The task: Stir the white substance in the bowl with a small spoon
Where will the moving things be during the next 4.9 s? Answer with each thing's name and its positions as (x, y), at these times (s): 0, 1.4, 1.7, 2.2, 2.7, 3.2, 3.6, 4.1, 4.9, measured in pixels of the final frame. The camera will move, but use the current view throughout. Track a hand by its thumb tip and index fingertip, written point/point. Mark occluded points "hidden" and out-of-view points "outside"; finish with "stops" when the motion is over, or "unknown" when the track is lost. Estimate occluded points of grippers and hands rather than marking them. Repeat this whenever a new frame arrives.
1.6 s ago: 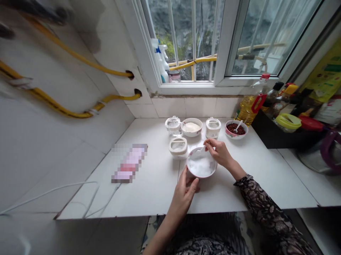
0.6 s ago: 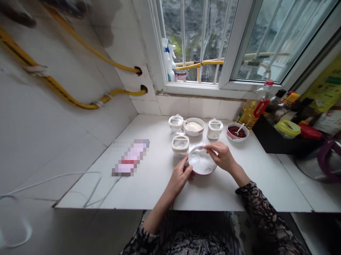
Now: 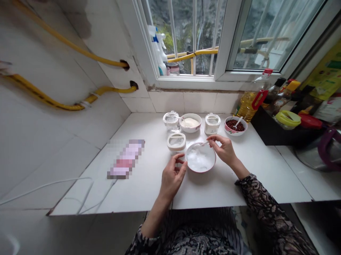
small white plastic spoon: (202, 145) (198, 138) (183, 140) (202, 144) stops
left hand: (186, 161)/(184, 156) (194, 169)/(191, 161) stops
right hand: (209, 140)/(206, 141) (207, 135)/(206, 135) (192, 140)/(189, 140) (208, 139)/(205, 140) (208, 140)/(205, 140) (209, 140)/(207, 139) (209, 139)/(208, 139) (209, 139)/(207, 139) (207, 139)/(204, 140)

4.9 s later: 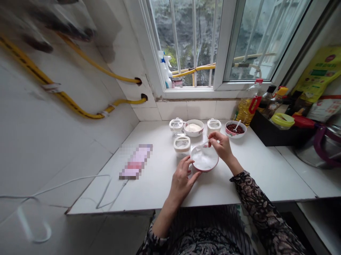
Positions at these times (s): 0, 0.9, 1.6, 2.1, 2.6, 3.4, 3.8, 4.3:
small white plastic spoon: (205, 146) (202, 145) (197, 139) (204, 146) (203, 147) stops

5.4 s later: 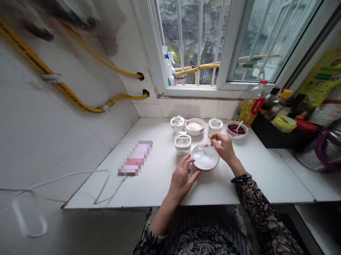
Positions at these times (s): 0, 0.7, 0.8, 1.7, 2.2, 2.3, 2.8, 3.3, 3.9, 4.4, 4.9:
small white plastic spoon: (206, 146) (204, 148) (203, 148) (198, 137) (202, 143) (205, 146) (204, 147) (198, 137) (204, 146) (203, 147) (203, 149)

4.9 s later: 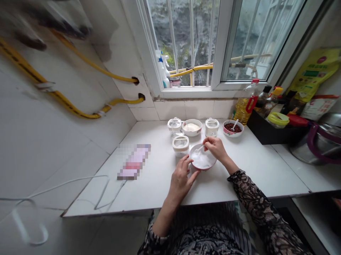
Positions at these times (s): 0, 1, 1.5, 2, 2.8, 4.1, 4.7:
small white plastic spoon: (200, 149) (197, 138) (199, 142) (200, 150) stops
right hand: (206, 145)/(203, 146) (205, 136)/(203, 136) (206, 138)/(202, 140) (205, 144)/(202, 146) stops

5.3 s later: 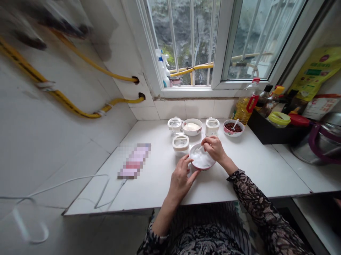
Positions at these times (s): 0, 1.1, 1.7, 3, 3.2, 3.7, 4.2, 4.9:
small white plastic spoon: (199, 149) (197, 140) (201, 148) (202, 147) (200, 147) (200, 147) (197, 137) (204, 143)
right hand: (205, 143)/(202, 147) (204, 139)/(199, 139) (207, 142)/(203, 144) (206, 141)/(203, 145) (205, 143)/(201, 146) (206, 143)/(202, 144) (206, 136)/(201, 136) (209, 140)/(206, 142)

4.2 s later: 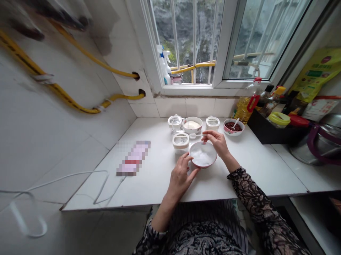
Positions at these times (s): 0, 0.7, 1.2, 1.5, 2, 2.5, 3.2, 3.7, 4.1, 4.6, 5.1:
small white plastic spoon: (197, 135) (204, 142) (202, 145) (201, 145) (199, 147) (202, 143) (189, 136) (202, 143) stops
right hand: (206, 135)/(202, 134) (209, 139)/(206, 140) (207, 141)/(204, 142) (206, 141)/(203, 143) (204, 143)/(202, 145) (209, 139)/(207, 139) (198, 138)/(193, 135) (209, 138)/(204, 140) (207, 140)/(203, 142) (208, 141)/(203, 143) (211, 138)/(207, 139)

